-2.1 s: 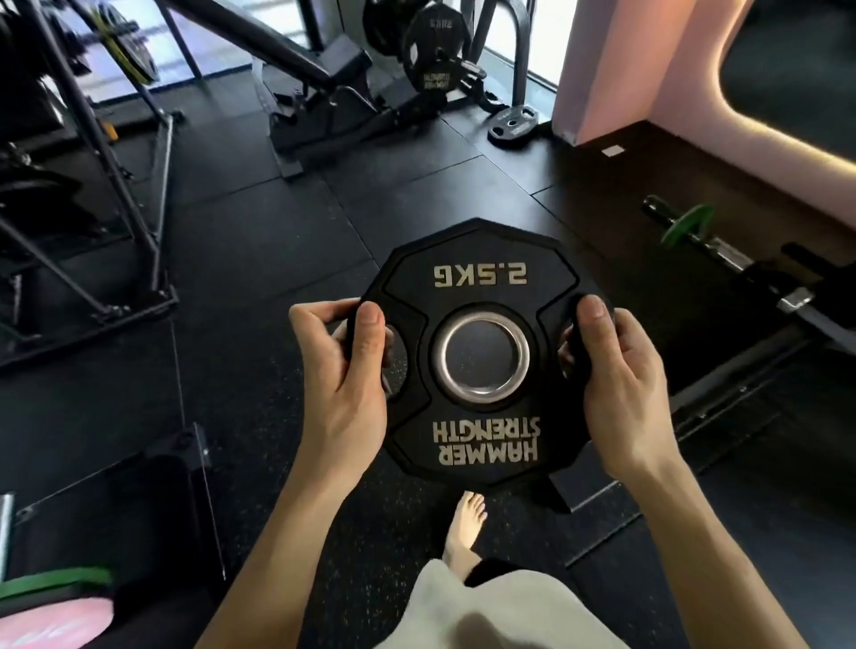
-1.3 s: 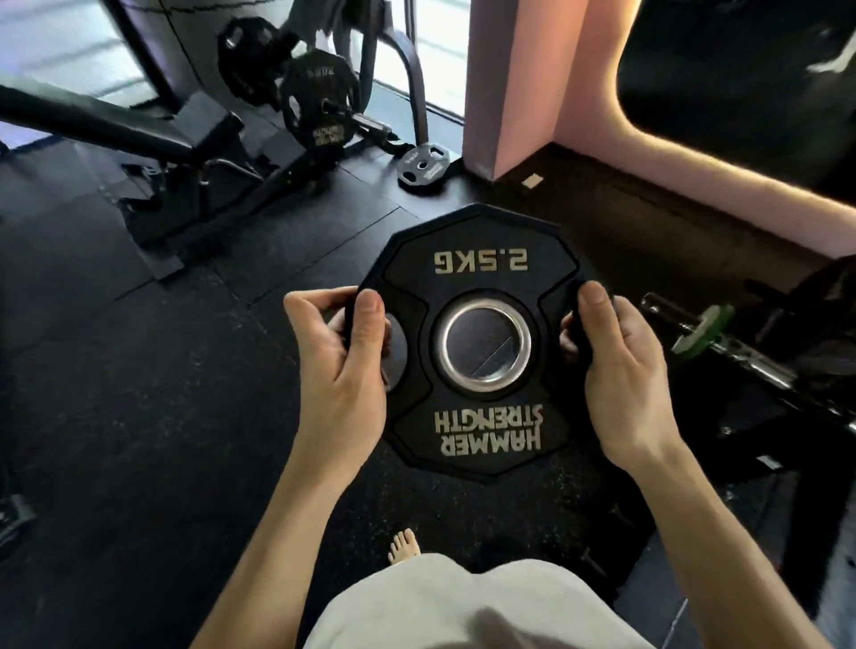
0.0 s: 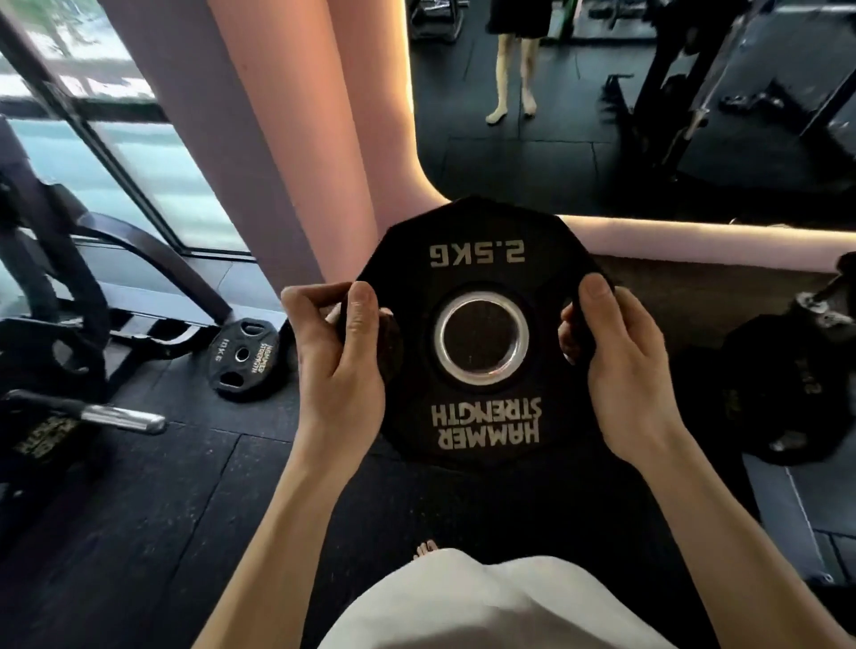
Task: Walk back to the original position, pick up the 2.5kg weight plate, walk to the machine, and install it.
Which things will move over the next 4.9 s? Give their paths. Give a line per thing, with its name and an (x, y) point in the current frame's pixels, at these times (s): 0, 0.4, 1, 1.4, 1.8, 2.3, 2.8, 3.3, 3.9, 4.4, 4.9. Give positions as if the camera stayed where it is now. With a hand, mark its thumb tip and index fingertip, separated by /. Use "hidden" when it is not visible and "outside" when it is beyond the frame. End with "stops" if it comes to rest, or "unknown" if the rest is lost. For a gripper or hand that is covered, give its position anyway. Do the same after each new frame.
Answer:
black 2.5kg weight plate: (481, 337) (502, 157) (641, 30) outside outside outside hidden hidden hidden hidden hidden
left hand: (357, 288)/(352, 302) (428, 104)/(422, 113) outside outside outside outside unknown
right hand: (591, 275)/(566, 323) (583, 120)/(562, 150) outside/(693, 31) outside outside unknown

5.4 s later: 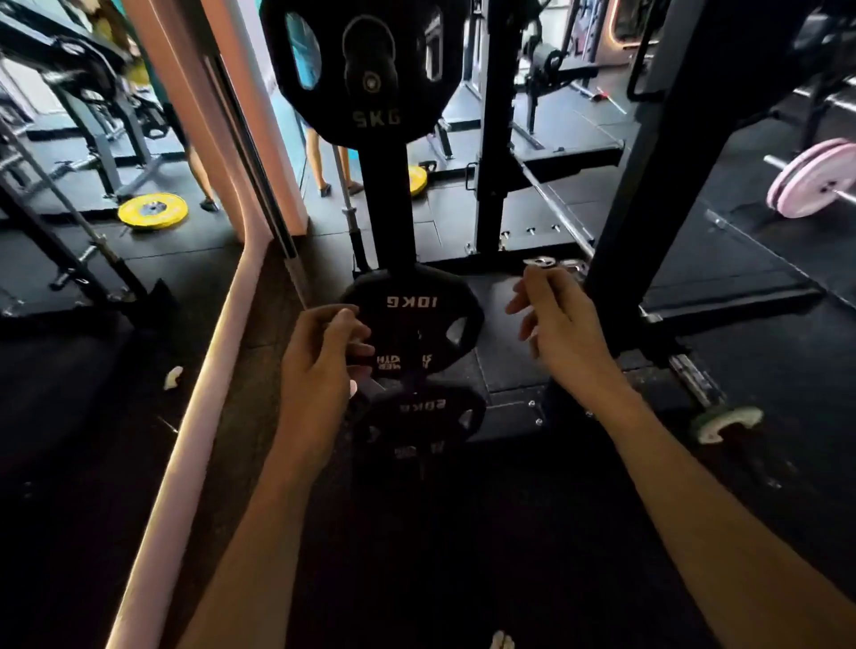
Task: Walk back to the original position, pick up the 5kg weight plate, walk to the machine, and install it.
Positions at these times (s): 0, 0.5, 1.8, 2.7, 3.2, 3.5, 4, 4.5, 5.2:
left hand: (343, 313)/(358, 313) (421, 533)/(430, 536) outside outside outside outside outside (760, 223)/(756, 231) (664, 219)/(666, 221)
right hand: (531, 268)/(514, 295) (589, 585)/(572, 606) outside outside outside outside outside (792, 196)/(797, 199) (649, 196)/(655, 195)

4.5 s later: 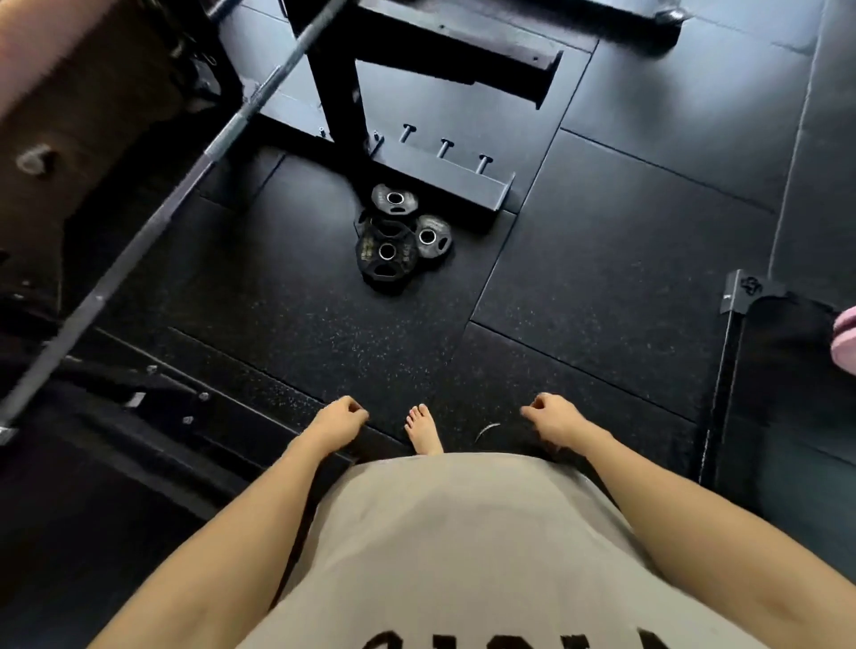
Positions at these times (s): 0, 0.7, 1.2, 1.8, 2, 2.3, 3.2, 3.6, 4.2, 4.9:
black 5kg weight plate: (387, 250) (387, 250) (387, 250) (388, 253) (389, 253) (388, 234) (313, 7) (302, 1) (508, 493) outside
left hand: (363, 405)/(360, 410) (368, 273)/(373, 277) (377, 276)/(372, 282) (385, 275)/(371, 276) (382, 273)/(368, 274) (368, 250)/(355, 245) (222, 6)/(247, 23) (240, 67)/(266, 86) outside unknown
right hand: (519, 399)/(527, 408) (449, 211)/(457, 217) (403, 209)/(412, 217) (396, 230)/(399, 225) (402, 233)/(406, 229) (413, 221)/(416, 216) outside outside (369, 399)/(405, 392) outside

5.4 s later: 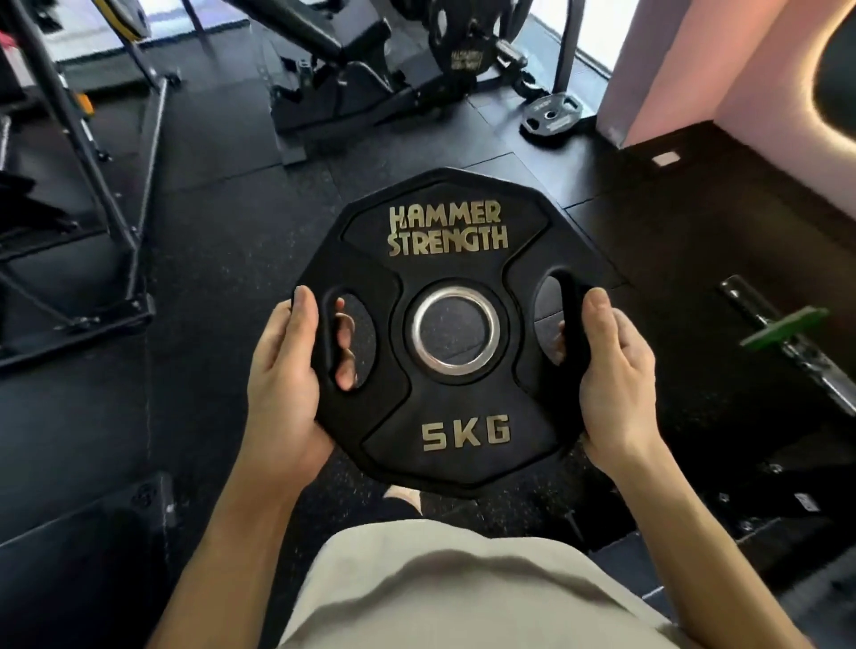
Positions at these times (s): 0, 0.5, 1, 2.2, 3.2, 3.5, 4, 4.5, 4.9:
black 5kg weight plate: (455, 331) (538, 86) outside outside outside outside outside outside outside
left hand: (314, 273)/(345, 286) (468, 31)/(478, 56) outside outside outside outside outside outside outside
right hand: (592, 280)/(560, 325) (634, 68)/(602, 119) outside/(711, 4) outside outside outside outside outside outside

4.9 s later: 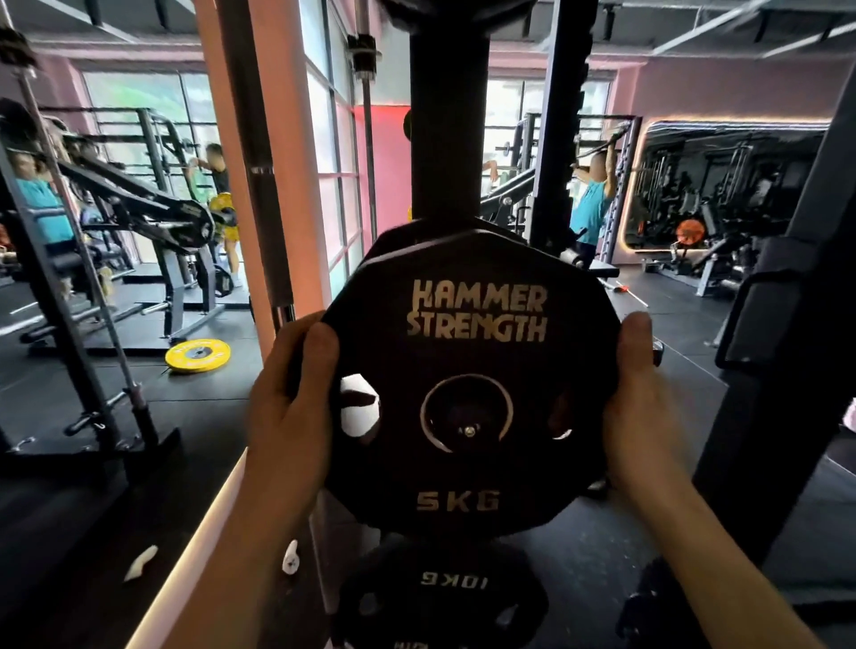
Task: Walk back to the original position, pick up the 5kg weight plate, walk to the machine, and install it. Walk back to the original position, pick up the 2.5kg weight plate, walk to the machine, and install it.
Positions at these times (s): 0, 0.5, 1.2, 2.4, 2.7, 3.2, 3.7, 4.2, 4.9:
black 5kg weight plate: (467, 401) (456, 350) (454, 337) hidden hidden hidden hidden hidden hidden
left hand: (321, 328)/(350, 337) (350, 290)/(368, 300) (353, 292)/(363, 298) outside outside unknown
right hand: (645, 325)/(548, 380) (584, 287)/(524, 332) (559, 295)/(532, 324) outside outside unknown

